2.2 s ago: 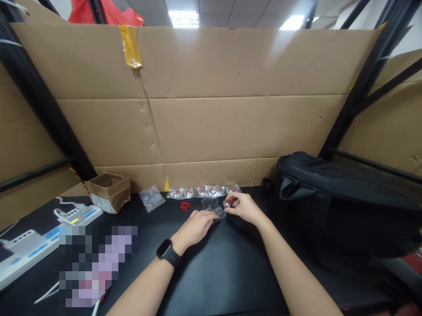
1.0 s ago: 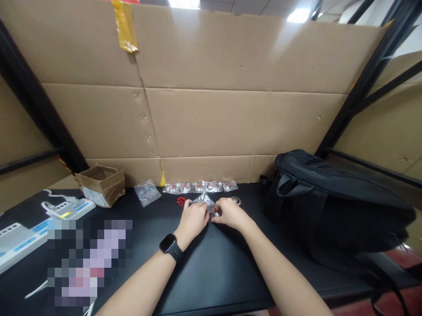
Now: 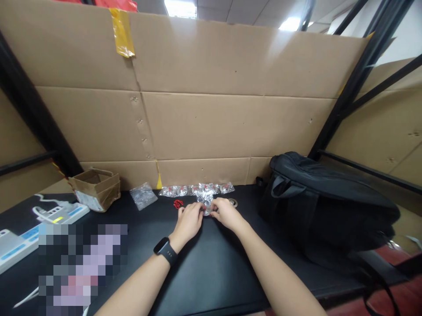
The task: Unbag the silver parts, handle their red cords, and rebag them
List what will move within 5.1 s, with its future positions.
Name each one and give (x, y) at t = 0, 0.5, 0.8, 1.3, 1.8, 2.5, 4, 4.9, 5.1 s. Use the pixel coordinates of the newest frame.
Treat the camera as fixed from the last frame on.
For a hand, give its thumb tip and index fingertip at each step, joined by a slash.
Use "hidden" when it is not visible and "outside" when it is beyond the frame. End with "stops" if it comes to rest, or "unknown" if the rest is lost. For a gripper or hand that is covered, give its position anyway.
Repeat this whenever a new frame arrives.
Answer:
pair of silver discs with red cords: (207, 209) (207, 207) (206, 205) (208, 204) (209, 204) (208, 204) (204, 204) (224, 185) (224, 186)
small clear plastic bag: (205, 205) (205, 204) (204, 203) (205, 204) (207, 205) (208, 204) (203, 204) (223, 186) (223, 186)
left hand: (201, 211)/(205, 209) (197, 213)/(202, 206) (200, 215)/(203, 206) (203, 219)/(205, 206) (202, 213)/(205, 209) (200, 208)/(201, 211) (200, 207)/(203, 207) (202, 215)/(205, 217) (204, 218)/(207, 220)
right hand: (213, 214)/(211, 212) (209, 215)/(212, 209) (213, 209)/(211, 206) (210, 210)/(209, 206) (211, 206)/(212, 203) (218, 206)/(217, 207) (209, 206)/(206, 203) (224, 186)/(227, 180) (226, 185)/(231, 181)

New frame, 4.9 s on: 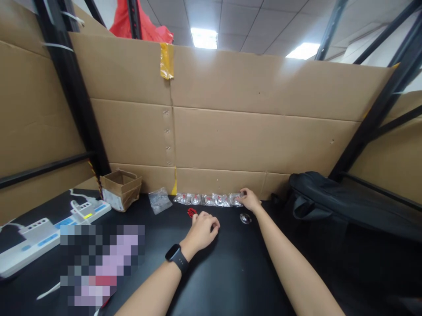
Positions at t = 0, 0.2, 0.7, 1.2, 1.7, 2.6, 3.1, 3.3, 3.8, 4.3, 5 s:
round silver disc: (245, 219) (245, 219) (244, 216) (244, 215) (229, 215) (223, 216) (222, 218) (222, 218) (222, 217) (224, 219) (224, 230)
short red cord: hidden hidden (194, 211) (204, 214) (216, 218) (218, 218) (218, 218) (217, 217) (219, 217) (222, 220) (225, 226)
left hand: (216, 227)/(219, 230) (218, 230)/(221, 233) (191, 211)/(195, 208) (199, 206)/(199, 209) (217, 215)/(217, 217) (222, 220)/(222, 219) (222, 220)/(222, 218) (219, 219)/(219, 218) (218, 218)/(219, 218) (220, 221)/(221, 221) (225, 229)/(226, 227)
right hand: (237, 199)/(240, 193) (239, 198)/(244, 194) (244, 223)/(240, 210) (244, 220)/(241, 213) (228, 221)/(227, 211) (222, 226)/(222, 217) (222, 227)/(223, 213) (222, 227)/(224, 214) (224, 224)/(223, 218) (225, 222)/(224, 223) (229, 224)/(228, 226)

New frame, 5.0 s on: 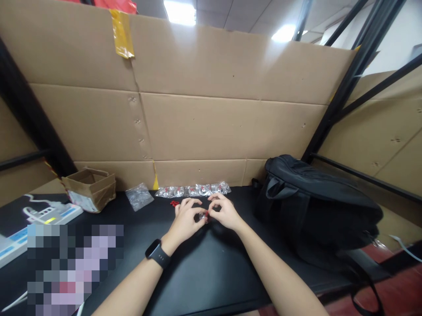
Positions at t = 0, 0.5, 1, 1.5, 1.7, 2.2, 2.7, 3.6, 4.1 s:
round silver disc: (205, 217) (207, 209) (211, 209) (211, 209) (211, 209) (211, 209) (211, 209) (211, 209) hidden
round silver disc: hidden hidden hidden (227, 203) (227, 202) (206, 203) (200, 205) stops
short red cord: (206, 213) (209, 205) (210, 204) (210, 204) (210, 204) hidden hidden hidden hidden
short red cord: hidden hidden (176, 206) (185, 204) (189, 203) (198, 205) stops
left hand: (206, 216)/(207, 214) (190, 201)/(195, 195) (173, 207)/(178, 204) (183, 205)/(183, 206) (189, 203)/(189, 204) (198, 205)/(199, 205) stops
right hand: (210, 211)/(209, 213) (212, 206)/(211, 208) (220, 204)/(217, 198) (227, 209)/(223, 203) (227, 207)/(224, 201) (207, 208)/(207, 199) (201, 214)/(202, 203) stops

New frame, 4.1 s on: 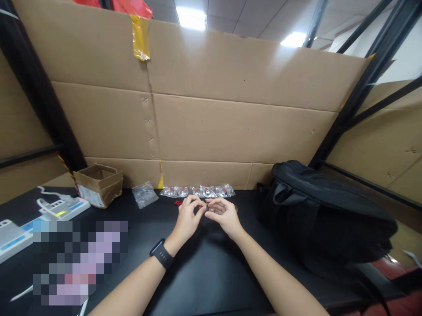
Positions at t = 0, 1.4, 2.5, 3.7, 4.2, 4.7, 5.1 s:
round silver disc: hidden hidden (214, 210) (211, 202) (208, 204) (208, 207) (212, 203)
round silver disc: (206, 207) (208, 211) (203, 224) (199, 200) (206, 204) (206, 207) (210, 203)
short red cord: (205, 207) (203, 212) (204, 219) (195, 197) (202, 203) (204, 208) (207, 206)
left hand: (204, 206)/(206, 208) (208, 220)/(212, 203) (204, 219)/(204, 221) (199, 199)/(199, 200) (206, 203)/(207, 203) (201, 213)/(205, 205) (151, 203)/(156, 192)
right hand: (206, 216)/(210, 206) (209, 211)/(209, 212) (216, 211)/(214, 203) (216, 201)/(215, 202) (211, 202)/(210, 202) (206, 213)/(207, 201) (210, 210)/(211, 199)

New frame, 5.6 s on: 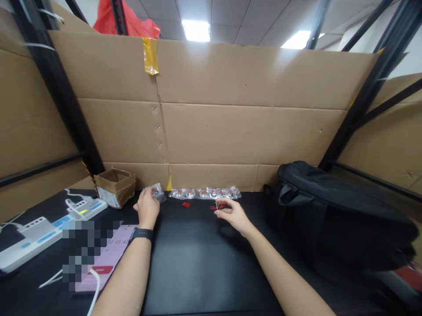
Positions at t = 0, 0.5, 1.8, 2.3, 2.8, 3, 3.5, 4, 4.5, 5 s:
round silver disc: (218, 205) (231, 197) (221, 216) (221, 214) (220, 214) (218, 216) (217, 216) (215, 214) stops
round silver disc: (217, 205) (229, 197) (220, 217) (220, 215) (219, 215) (216, 217) (215, 217) (214, 214) stops
short red cord: (222, 205) (233, 197) (223, 215) (222, 212) (219, 212) (218, 212) (217, 213) hidden hidden hidden
short red cord: (214, 209) (225, 199) hidden hidden hidden hidden hidden hidden hidden hidden
small clear plastic bag: (158, 192) (204, 203) (208, 206) (209, 206) (208, 207) (208, 208) (209, 208) (210, 209) (212, 211) (214, 212)
left hand: (153, 197)/(156, 189) (204, 211)/(214, 208) (214, 224)/(216, 218) (213, 225)/(216, 213) (213, 226)/(217, 212) (212, 226)/(216, 213) (213, 227)/(216, 211) (213, 228)/(216, 205) (210, 224)/(210, 203) (209, 225)/(212, 203)
right hand: (217, 213)/(217, 202) (227, 203)/(227, 194) (217, 225)/(218, 212) (219, 220)/(218, 208) (217, 223)/(220, 213) (214, 224)/(218, 217) (215, 224)/(218, 218) (219, 220)/(221, 215) (217, 217)/(220, 212) (217, 217)/(216, 213)

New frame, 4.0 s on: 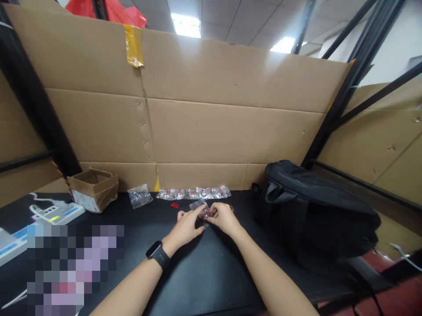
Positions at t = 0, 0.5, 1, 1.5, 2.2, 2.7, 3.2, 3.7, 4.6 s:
round silver disc: (205, 213) (204, 209) (204, 211) (210, 208) (208, 208) (208, 211) (206, 211) (204, 214) (192, 201)
round silver disc: (204, 214) (203, 210) (203, 212) (209, 209) (208, 209) (207, 211) (206, 212) (203, 215) (192, 202)
small clear plastic bag: (199, 209) (202, 210) (204, 212) (208, 214) (208, 212) (208, 213) (206, 212) (204, 214) (192, 202)
left hand: (203, 228)/(206, 205) (199, 224)/(200, 203) (199, 225)/(202, 203) (202, 229)/(207, 204) (199, 219)/(205, 210) (202, 215)/(202, 217) (198, 213)/(198, 221) (196, 216)/(203, 212) (187, 202)/(186, 203)
right hand: (209, 219)/(211, 215) (207, 217)/(210, 211) (207, 217)/(206, 212) (207, 215)/(211, 206) (209, 214)/(210, 199) (213, 214)/(213, 214) (213, 208)/(214, 215) (213, 217)/(201, 212) (196, 203)/(197, 194)

